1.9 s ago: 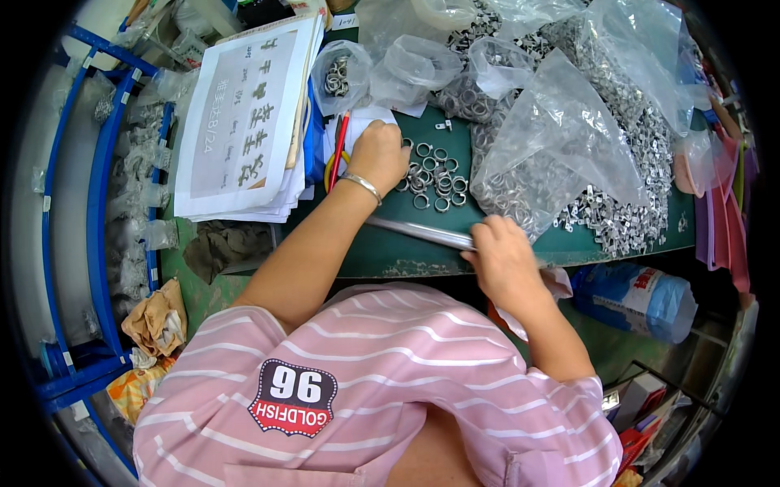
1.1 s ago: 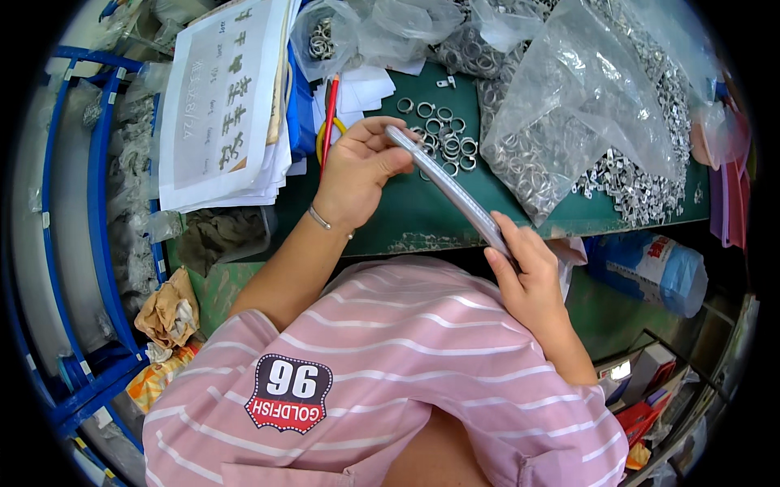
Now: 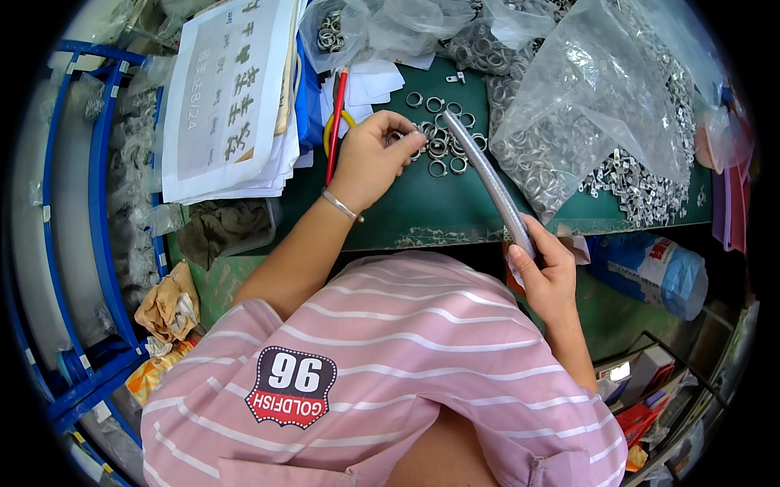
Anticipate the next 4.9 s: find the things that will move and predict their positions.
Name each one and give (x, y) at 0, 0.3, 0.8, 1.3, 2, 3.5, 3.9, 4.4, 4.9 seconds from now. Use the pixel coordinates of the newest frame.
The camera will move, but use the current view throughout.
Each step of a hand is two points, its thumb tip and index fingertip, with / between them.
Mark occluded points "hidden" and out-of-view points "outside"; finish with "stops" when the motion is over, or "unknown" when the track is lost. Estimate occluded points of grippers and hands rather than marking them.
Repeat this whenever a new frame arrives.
tapered metal ring sizing stick: (496, 184) (479, 194) (460, 192) (507, 178) (455, 187) (482, 193) (472, 192) (468, 192) (536, 158)
silver ring: (397, 136) (419, 131) (452, 182) hidden hidden hidden hidden hidden hidden
silver ring: hidden hidden hidden (430, 132) (444, 178) hidden hidden hidden hidden
silver ring: hidden hidden hidden hidden hidden (417, 131) (438, 160) (463, 187) hidden
left hand: (424, 139)/(419, 130) (407, 131)/(422, 119) (448, 203)/(455, 164) (435, 140)/(421, 133) (443, 191)/(449, 168) (416, 134)/(425, 124) (432, 163)/(441, 151) (461, 197)/(469, 184) outside
right hand: (514, 250)/(520, 219) (509, 253)/(515, 219) (502, 248)/(509, 209) (518, 240)/(522, 217) (497, 244)/(503, 208) (510, 244)/(517, 212) (508, 243)/(514, 210) (508, 243)/(515, 210) (535, 231)/(542, 198)

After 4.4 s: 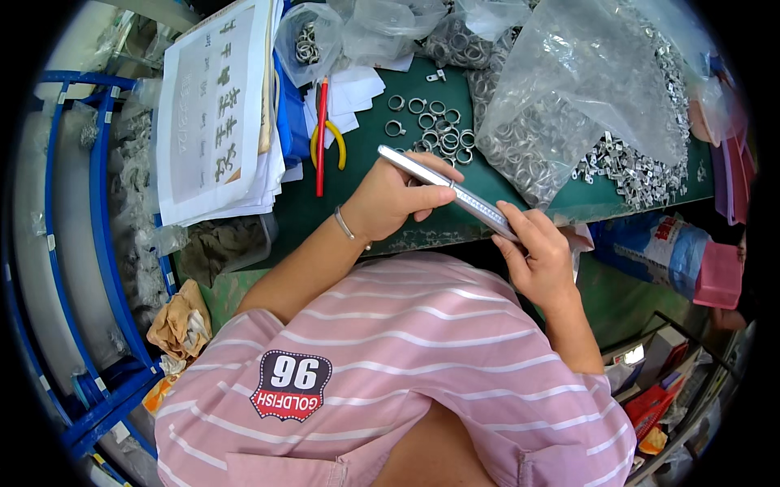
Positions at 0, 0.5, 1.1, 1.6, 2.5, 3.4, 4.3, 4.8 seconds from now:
tapered metal ring sizing stick: (456, 191) (521, 150) (529, 155) (493, 165) (459, 178) (447, 191) (449, 202) (454, 217)
silver ring: hidden hidden hidden hidden hidden (439, 184) (439, 190) (440, 200)
left hand: (449, 197)/(457, 183) outside (444, 46)/(447, 40) (412, 108)/(418, 96) (388, 137)/(396, 117) (425, 191)/(429, 153) (428, 190)/(445, 176) (437, 221)/(444, 188)
right hand: (502, 238)/(506, 205) (529, 224)/(533, 189) (533, 224)/(537, 193) (512, 234)/(514, 203) (499, 235)/(503, 199) (489, 248)/(490, 210) (487, 254)/(472, 235) (499, 259)/(470, 258)

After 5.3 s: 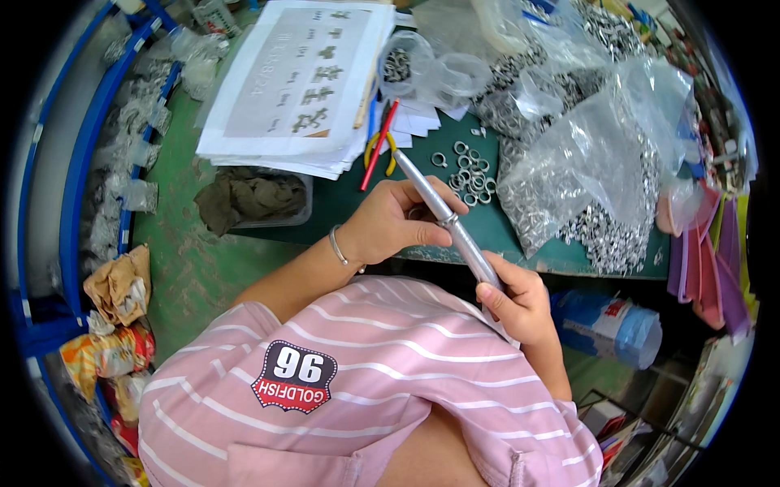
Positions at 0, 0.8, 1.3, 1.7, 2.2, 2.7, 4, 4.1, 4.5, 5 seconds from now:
tapered metal ring sizing stick: (455, 228) (320, 245) (320, 247) (331, 257) (382, 230) (305, 163) (601, 35) (616, 55) (593, 163) (587, 224)
silver ring: (448, 220) (255, 242) (268, 244) (268, 245) (247, 264) (323, 257) hidden hidden hidden hidden
silver ring: hidden hidden hidden hidden hidden hidden hidden (412, 181) (453, 175) hidden
left hand: (447, 249)/(458, 213) (267, 262)/(264, 234) (272, 265)/(272, 232) (280, 262)/(267, 236) (240, 261)/(254, 259) (325, 265)/(327, 262) (405, 177)/(423, 175) (402, 156)/(432, 163) (451, 157)/(465, 154) (473, 85)/(479, 77)
right hand: (480, 289)/(476, 261) (361, 299)/(360, 265) (362, 304)/(358, 267) (381, 297)/(372, 264) (417, 281)/(416, 256) (329, 260)/(329, 228) (583, 10)/(580, 13) (597, 25)/(595, 30) (549, 225)/(559, 208) (541, 265)/(552, 258)

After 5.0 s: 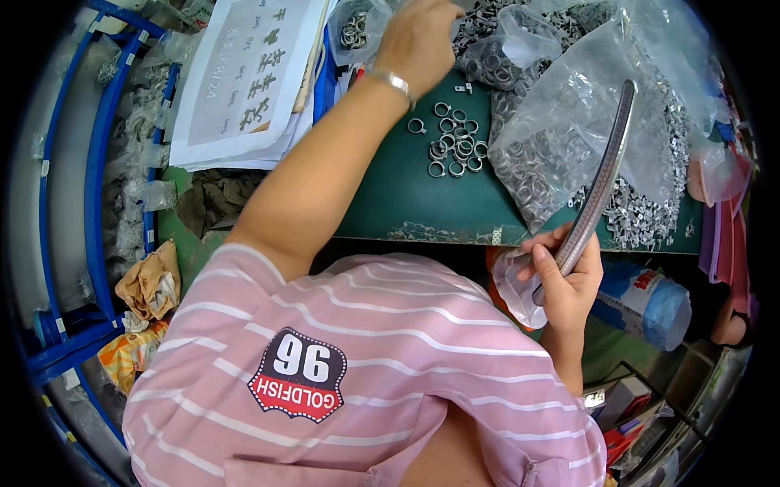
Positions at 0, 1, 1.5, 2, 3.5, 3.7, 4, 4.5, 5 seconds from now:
tapered metal ring sizing stick: (598, 195) (511, 193) (472, 212) (483, 200) (560, 175) (562, 177) (558, 172) (564, 172) (564, 178)
silver ring with ornament: (416, 125) (416, 133) (413, 146) (406, 171) (409, 169) (409, 169) (406, 176) (402, 189) (389, 182)
left hand: (443, 34)/(451, 24) (418, 140)/(424, 130) (395, 139)/(408, 137) (402, 167)/(406, 160) unknown
right hand: (539, 247)/(554, 237) (489, 262)/(498, 248) (483, 270)/(490, 252) (487, 254)/(496, 239) (525, 182)/(529, 179) stops

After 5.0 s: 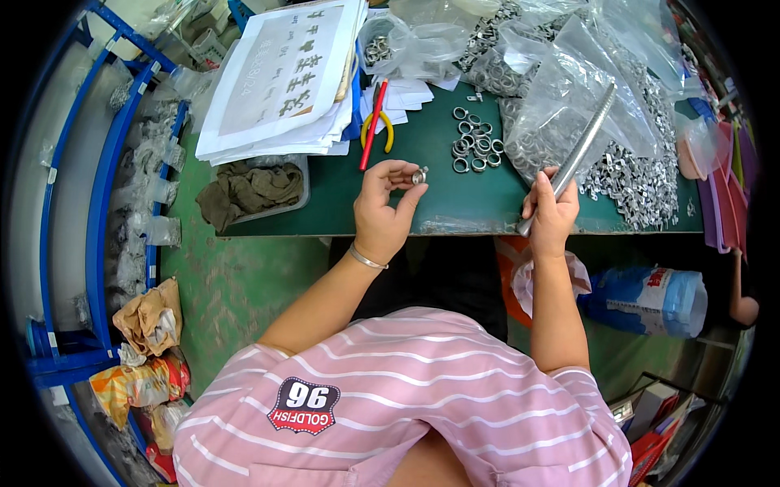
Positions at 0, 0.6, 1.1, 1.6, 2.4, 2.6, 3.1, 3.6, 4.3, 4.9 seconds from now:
tapered metal ring sizing stick: (573, 161) (573, 157) (570, 161) (570, 164) (573, 162) (573, 158) (570, 165) (548, 152) outside (522, 145)
silver ring with ornament: (418, 177) (422, 186) (416, 181) (385, 144) (155, 79) (151, 80) (237, 62) hidden hidden hidden
left hand: (422, 186)/(402, 163) (414, 187)/(412, 178) (407, 180)/(405, 172) (370, 146)/(369, 134) (148, 86)/(147, 88) (141, 88)/(142, 89) (227, 57)/(216, 55) (461, 154)/(464, 154) (463, 162)/(467, 157) (444, 150)/(451, 148)
right hand: (540, 173)/(543, 172) (540, 173)/(543, 172) (540, 172)/(543, 171) (542, 173)/(546, 173) (545, 169)/(548, 168) (545, 169)/(546, 170) (543, 174)/(548, 173) (521, 188)/(531, 163) outside (523, 226)/(534, 191)

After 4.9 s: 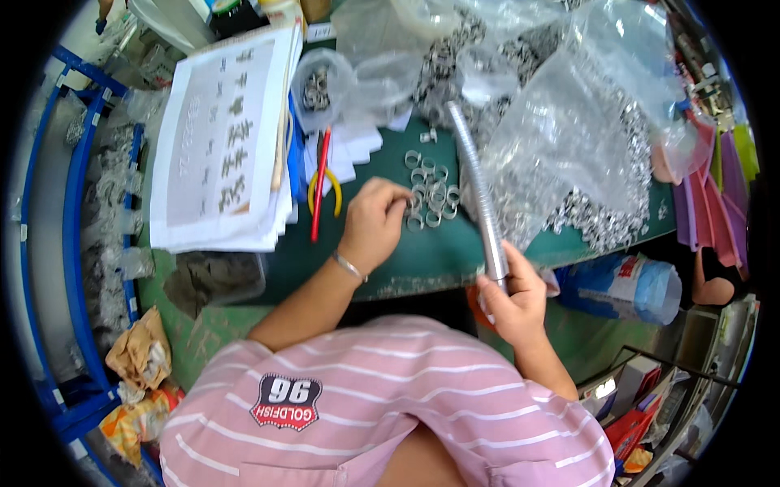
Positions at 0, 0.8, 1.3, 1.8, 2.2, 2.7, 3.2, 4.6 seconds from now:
tapered metal ring sizing stick: (480, 195) (500, 239) (495, 239) (481, 238) (445, 265) (429, 271) (417, 280) (427, 274)
bunch of silver rings: (431, 194) (412, 237) (398, 240) stops
silver ring: hidden hidden hidden hidden (378, 209) (399, 241) (409, 273) hidden
left hand: (398, 200)/(405, 197) (417, 243)/(417, 221) (408, 169)/(404, 160) (372, 222)/(371, 211) (367, 208)/(373, 204) (390, 245)/(387, 218) (401, 287)/(406, 259) (351, 221)/(369, 208)
right hand: (480, 283)/(492, 242) (491, 313)/(504, 278) (487, 314)/(500, 280) (477, 313)/(489, 278) (465, 328)/(470, 295) (460, 323)/(467, 287) (454, 334)/(459, 295) (466, 331)/(468, 294)

